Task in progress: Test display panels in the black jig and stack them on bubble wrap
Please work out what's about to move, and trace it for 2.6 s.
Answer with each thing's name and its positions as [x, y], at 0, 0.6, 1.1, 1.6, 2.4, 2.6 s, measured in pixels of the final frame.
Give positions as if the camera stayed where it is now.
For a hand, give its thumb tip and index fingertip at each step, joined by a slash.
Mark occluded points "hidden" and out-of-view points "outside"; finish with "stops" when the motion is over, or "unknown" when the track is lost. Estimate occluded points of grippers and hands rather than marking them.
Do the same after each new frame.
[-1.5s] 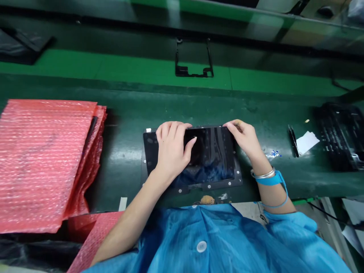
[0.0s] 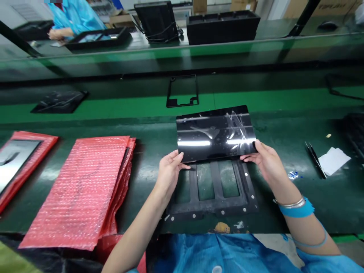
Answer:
black glossy display panel: [215, 135] [219, 94] stops
thin black plastic frame: [183, 91] [177, 86] [192, 64] [262, 101] [209, 186] [210, 185]
pink bubble wrap sheet: [81, 191] [81, 191] [81, 191] [81, 191] outside outside
left hand: [188, 152]/[184, 152] [196, 96]/[192, 89] [192, 101]/[189, 85] [249, 191]/[253, 153] [104, 238]/[104, 243] [86, 236]/[84, 238]
right hand: [255, 140]/[249, 146] [260, 149]/[254, 138] [254, 151]/[247, 143] [253, 166]/[251, 164] [242, 177]/[235, 176] [240, 172]/[233, 169]

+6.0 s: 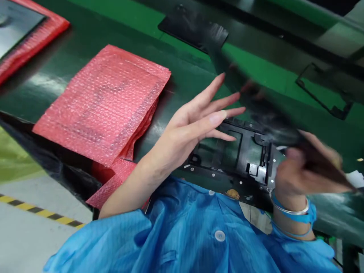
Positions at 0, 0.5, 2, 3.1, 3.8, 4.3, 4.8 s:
black glossy display panel: [273, 118] [252, 148] [248, 153] [245, 151] [224, 147] [221, 146] [227, 147]
left hand: [227, 115]/[230, 86] [195, 152]/[194, 119] [200, 158]/[203, 131] [201, 154]/[206, 138] [259, 198]/[266, 178] [256, 162]/[260, 149] [244, 117]/[248, 110]
right hand: [289, 143]/[291, 126] [277, 146]/[279, 144] [270, 147]/[276, 144] [267, 147]/[287, 165] [264, 134]/[279, 140] [270, 129]/[281, 138] [291, 128]/[277, 143]

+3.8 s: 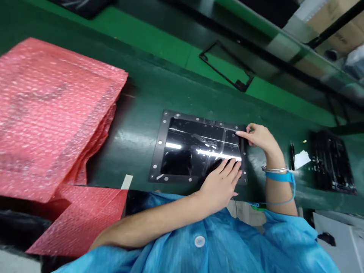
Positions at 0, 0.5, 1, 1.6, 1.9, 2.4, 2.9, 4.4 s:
black glossy display panel: [201, 149] [202, 150] [213, 148] [207, 114] [222, 105] [230, 95] [235, 92] hidden
left hand: [237, 194]/[240, 173] [230, 160]/[232, 147] [211, 120]/[213, 113] [147, 72]/[149, 96] [180, 83]/[188, 99] [192, 105]/[211, 104] [200, 119]/[208, 107] unknown
right hand: [235, 133]/[247, 136] [239, 127]/[248, 134] [253, 125]/[245, 140] [246, 133]/[239, 137] [253, 128]/[250, 134] [255, 129]/[258, 133] [258, 130]/[262, 133] unknown

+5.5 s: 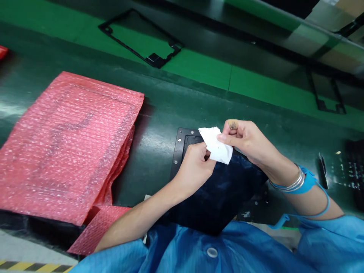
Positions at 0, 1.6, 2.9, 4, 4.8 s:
black glossy display panel: [219, 190] [196, 69] [170, 44] stops
thin black plastic frame: [140, 38] [140, 38] [140, 38] outside [249, 138]
white sticker paper: [216, 145] [296, 138] [292, 137] [299, 136] [301, 141]
left hand: [228, 153]/[218, 164] [159, 24]/[159, 13] [122, 44]/[88, 20] [162, 33]/[145, 11] unknown
right hand: [207, 144]/[224, 142] [305, 144]/[303, 140] [302, 141]/[295, 141] [303, 141]/[293, 140] [285, 171]/[261, 162]

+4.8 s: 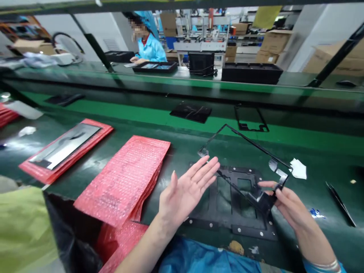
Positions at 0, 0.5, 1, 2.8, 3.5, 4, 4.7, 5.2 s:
black glossy display panel: hidden [144, 167] [144, 167] [141, 165] [202, 181] [205, 179] [264, 184] [240, 197]
thin black plastic frame: [245, 167] [239, 198] [237, 195] [240, 198] [240, 198] [240, 198] [240, 198] hidden
pink bubble wrap sheet: [124, 178] [110, 184] [135, 244] stops
left hand: [171, 170]/[208, 159] [103, 206]/[104, 203] [100, 215]/[92, 212] [138, 176]/[126, 168] [192, 184]/[183, 172] [198, 177]/[195, 169] [186, 188]/[184, 168] [196, 205]/[194, 179]
right hand: [271, 190]/[257, 187] [265, 211]/[259, 212] [253, 197]/[271, 218] [289, 187]/[295, 182] [246, 183]/[245, 186] [309, 203]/[311, 199] [279, 182]/[278, 177] [256, 188]/[261, 184]

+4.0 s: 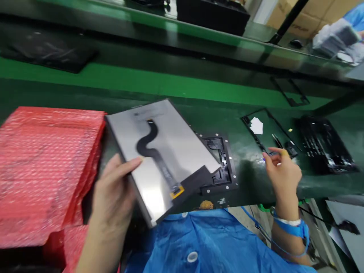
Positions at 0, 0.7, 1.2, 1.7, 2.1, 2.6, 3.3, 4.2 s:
black glossy display panel: [161, 158] [228, 148] [207, 165] [206, 165] [207, 164] [205, 164] [191, 166] [188, 162]
left hand: [147, 158]/[141, 148] [135, 175]/[130, 149] [156, 188]/[150, 160] [158, 186]/[155, 163] [158, 185]/[162, 168] [159, 184]/[161, 168] [228, 199]/[230, 182] [194, 141]/[193, 132]
right hand: [263, 156]/[264, 153] [243, 144]/[242, 139] [221, 154]/[226, 148] [217, 155]/[223, 148] [217, 153]/[222, 148] [218, 151]/[233, 159] [217, 140]/[232, 141] [222, 131]/[224, 138]

